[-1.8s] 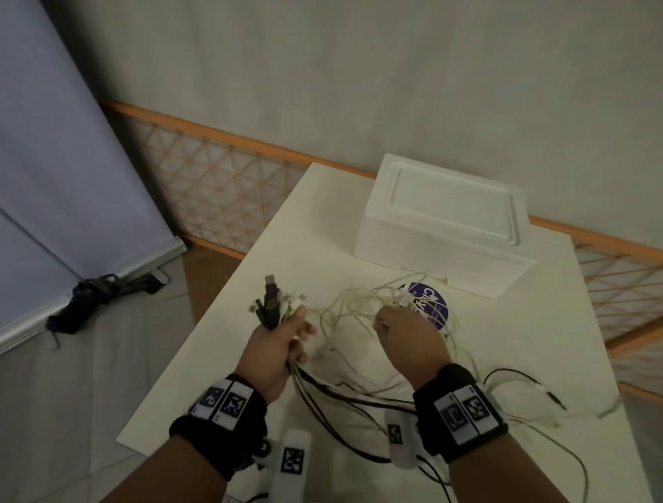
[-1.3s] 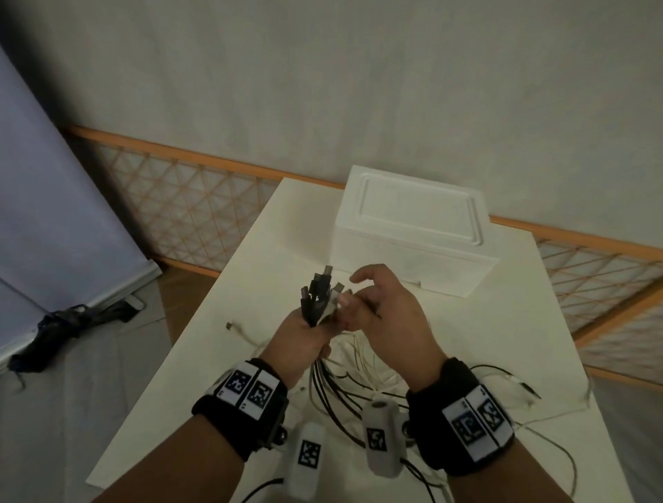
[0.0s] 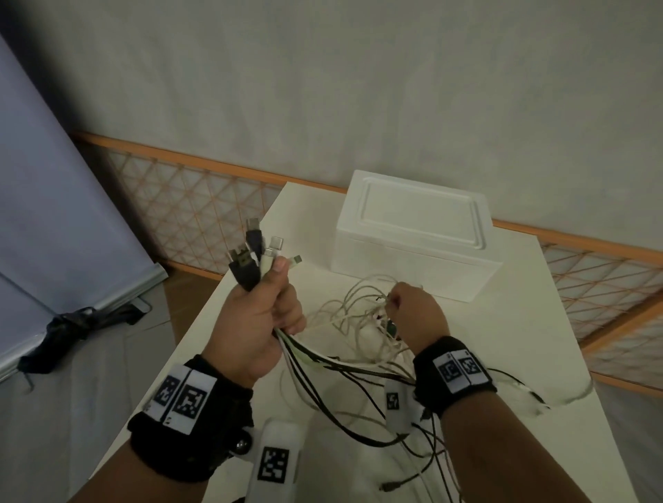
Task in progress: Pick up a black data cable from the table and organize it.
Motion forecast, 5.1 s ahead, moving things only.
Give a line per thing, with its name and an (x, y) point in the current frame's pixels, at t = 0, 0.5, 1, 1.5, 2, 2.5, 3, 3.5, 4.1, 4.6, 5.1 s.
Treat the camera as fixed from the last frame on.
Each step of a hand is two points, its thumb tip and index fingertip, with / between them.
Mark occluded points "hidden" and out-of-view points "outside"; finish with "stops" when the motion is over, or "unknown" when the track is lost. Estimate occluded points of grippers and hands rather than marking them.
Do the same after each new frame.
bundle of black and white cables: (293, 351) (313, 353) (312, 336) (312, 376) (303, 357) (328, 373) (347, 380) (355, 366) (367, 377) (340, 341) (316, 365)
long white data cable: (368, 290) (348, 265) (328, 299) (374, 203) (418, 230) (397, 211) (429, 200) (417, 185) (422, 181) (369, 284) (401, 232)
left hand: (287, 260)/(276, 296) (349, 297)/(347, 290) (328, 263)/(327, 265) (340, 321)/(337, 314) (322, 296)/(321, 307) (363, 321)/(363, 310) (378, 320)/(372, 315) (377, 299)/(371, 281) (421, 353)/(414, 332) (378, 281)/(383, 274) (357, 309)/(356, 293)
right hand: (389, 301)/(390, 305) (351, 273)/(347, 267) (335, 319)/(331, 328) (401, 228)/(383, 236) (458, 218)/(440, 216) (441, 205)/(429, 196) (471, 189)/(463, 180) (452, 197)/(451, 186) (458, 200)/(464, 189) (354, 307)/(348, 302) (413, 255)/(398, 256)

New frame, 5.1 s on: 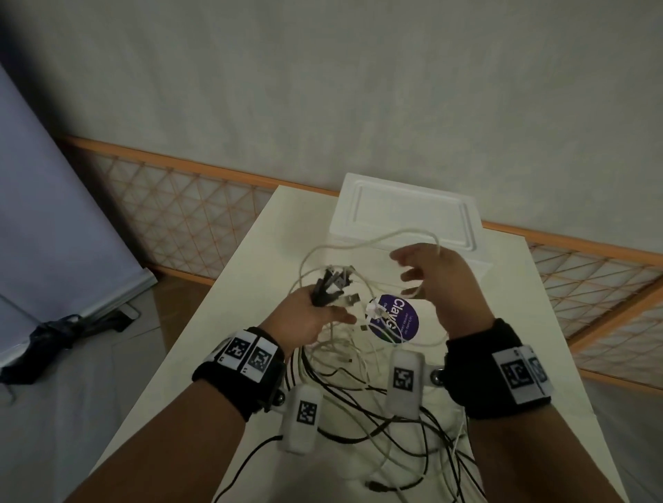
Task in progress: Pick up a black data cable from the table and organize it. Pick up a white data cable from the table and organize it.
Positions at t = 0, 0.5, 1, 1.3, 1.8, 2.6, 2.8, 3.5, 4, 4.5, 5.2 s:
bundle of black and white cables: (311, 368) (306, 379) (269, 369) (289, 378) (322, 411) (360, 379) (350, 349) (299, 383) (286, 381) (266, 373) (267, 409)
long white data cable: (394, 234) (462, 230) (501, 219) (464, 154) (479, 210) (422, 147) (373, 85) (491, 281) (305, 333) hidden hidden
left hand: (352, 312)/(350, 296) (327, 348)/(334, 323) (246, 292)/(246, 304) (306, 308)/(300, 304) (359, 354)/(343, 330) (411, 323)/(404, 299) (374, 284)/(373, 257) (316, 317)/(315, 306) (320, 322)/(319, 323) (268, 293)/(261, 323) (200, 321)/(186, 351)
right hand: (406, 257)/(391, 258) (514, 186)/(494, 209) (587, 176)/(575, 206) (522, 179)/(525, 215) (508, 213)/(511, 202) (470, 207)/(486, 174) (395, 329)/(381, 296) (537, 279)/(518, 269) (294, 363)/(307, 326) (383, 340)/(387, 317) (386, 453)/(391, 439)

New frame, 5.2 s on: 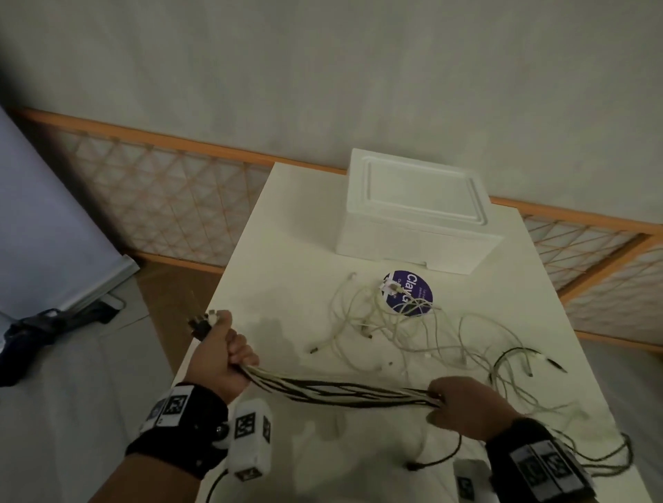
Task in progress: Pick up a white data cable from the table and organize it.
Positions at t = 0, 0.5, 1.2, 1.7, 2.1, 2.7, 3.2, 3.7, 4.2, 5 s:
bundle of black and white cables: (311, 390) (290, 409) (282, 409) (318, 382) (332, 340) (341, 350) (332, 334) (337, 334) (325, 375) (284, 396)
white data cable: (347, 322) (347, 322) (347, 322) (354, 253) (393, 325) (378, 324) (372, 340) (374, 331) (363, 326) (341, 312)
left hand: (229, 309)/(224, 341) (267, 323)/(250, 348) (276, 324)/(260, 346) (312, 294)/(329, 305) (315, 268)/(328, 267) (333, 279)/(336, 283) (322, 263)/(329, 264) (339, 270)/(324, 276) (349, 297)/(352, 303) (305, 319)/(313, 307)
right hand: (425, 418)/(428, 405) (379, 361)/(378, 357) (327, 316)/(336, 307) (366, 242)/(359, 254) (417, 337)/(436, 352) (431, 303)/(427, 281) (393, 350)/(387, 356) (393, 329)/(386, 338) (367, 328)/(366, 325) (357, 325)/(372, 330)

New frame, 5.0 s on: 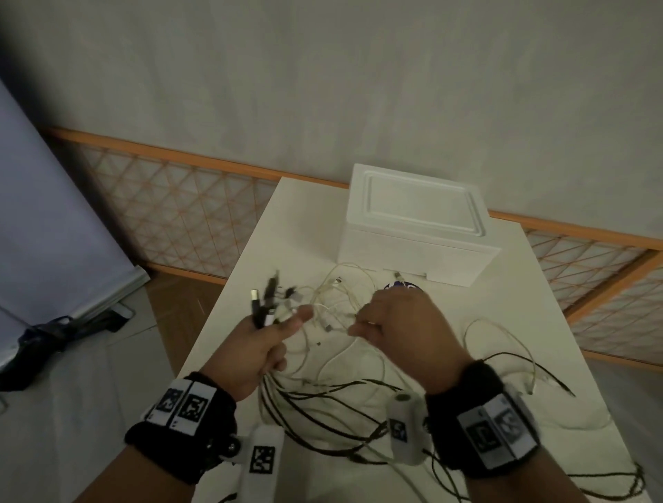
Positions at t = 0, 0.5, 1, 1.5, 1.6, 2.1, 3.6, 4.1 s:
bundle of black and white cables: (278, 394) (272, 400) (317, 384) (299, 394) (301, 423) (277, 400) (306, 352) (322, 345)
white data cable: (334, 313) (384, 314) hidden hidden hidden hidden hidden hidden
white data cable: hidden hidden hidden (298, 318) (298, 318) (308, 309) (362, 279) (361, 262)
left hand: (300, 320)/(309, 310) (283, 325)/(283, 342) (310, 286)/(298, 337) (204, 313)/(205, 340) (231, 341)/(226, 359) (266, 324)/(266, 336) (329, 282)/(329, 265) (353, 270)/(344, 254)
right hand: (349, 326)/(365, 332) (445, 288)/(472, 323) (304, 406)/(306, 334) (427, 421)/(436, 413) (416, 465)/(424, 434) (314, 352)/(309, 343) (370, 264)/(362, 263) (336, 308)/(342, 311)

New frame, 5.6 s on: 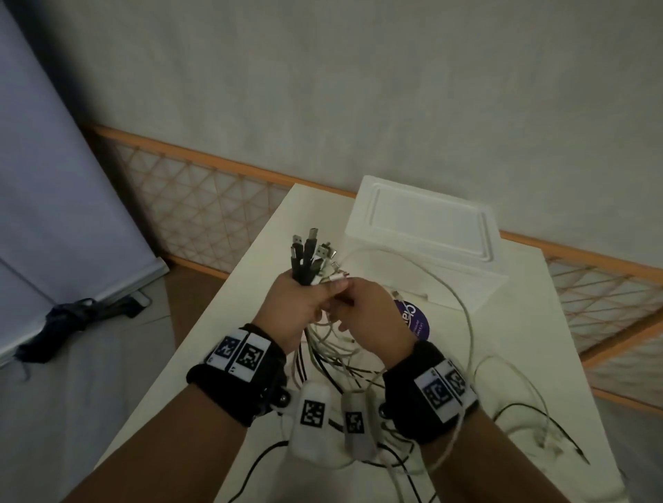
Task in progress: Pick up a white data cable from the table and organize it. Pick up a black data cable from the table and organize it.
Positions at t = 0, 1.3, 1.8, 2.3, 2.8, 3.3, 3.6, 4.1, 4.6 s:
bundle of black and white cables: (313, 351) (295, 367) (298, 384) (278, 447) (265, 421) (325, 359) (337, 357) (344, 347) (327, 330)
white data cable: (445, 285) (454, 396) hidden hidden hidden hidden hidden hidden hidden
thin white data cable: hidden hidden (334, 334) (334, 334) (314, 325) (347, 291) (365, 283) (362, 265) (353, 317)
left hand: (341, 283)/(339, 280) (253, 285)/(254, 314) (262, 299)/(256, 337) (242, 359)/(226, 378) (265, 344)/(243, 359) (340, 283)/(345, 281) (365, 285)/(367, 274) (354, 277)/(355, 275) (334, 249)/(310, 257)
right hand: (324, 299)/(322, 303) (482, 360)/(489, 352) (329, 418)/(327, 393) (372, 462)/(371, 415) (330, 340)/(318, 341) (345, 279)/(342, 276) (368, 268)/(363, 263) (378, 272)/(362, 247) (372, 322)/(360, 327)

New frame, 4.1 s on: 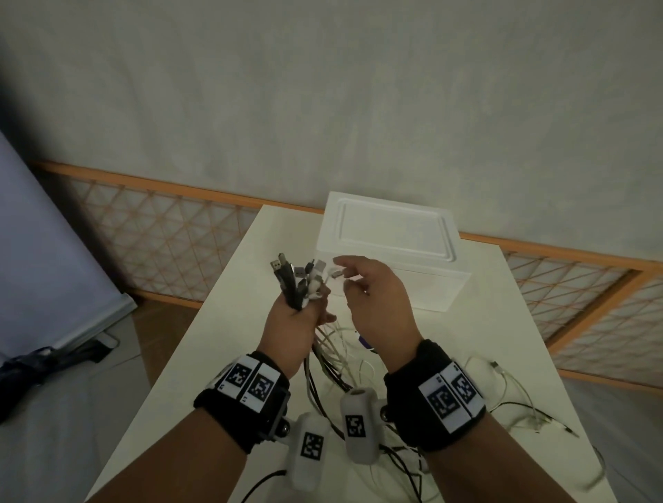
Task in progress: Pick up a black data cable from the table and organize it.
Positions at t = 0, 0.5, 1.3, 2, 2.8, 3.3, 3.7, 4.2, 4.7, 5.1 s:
bundle of black and white cables: (324, 358) (305, 343) (302, 358) (309, 372) (297, 380) (294, 388) (288, 380) (307, 375) (305, 383) (259, 378)
thin white data cable: (334, 276) (330, 327) (343, 321) (338, 286) (376, 289) (388, 273) (403, 264) (331, 304) (329, 309) (313, 316)
left hand: (327, 289)/(328, 287) (304, 264)/(282, 274) (321, 280)/(310, 289) (336, 300)/(331, 296) (319, 317)/(308, 313) (312, 305)/(310, 314) (287, 300)/(274, 313) (327, 285)/(332, 294) (336, 310)/(333, 309) (227, 302)/(217, 307)
right hand: (349, 282)/(331, 259) (350, 332)/(339, 338) (348, 304)/(348, 309) (343, 277)/(347, 283) (364, 282)/(361, 287) (384, 270)/(367, 259) (418, 254)/(424, 250) (336, 288)/(324, 290) (338, 309)/(325, 305) (392, 315)/(411, 331)

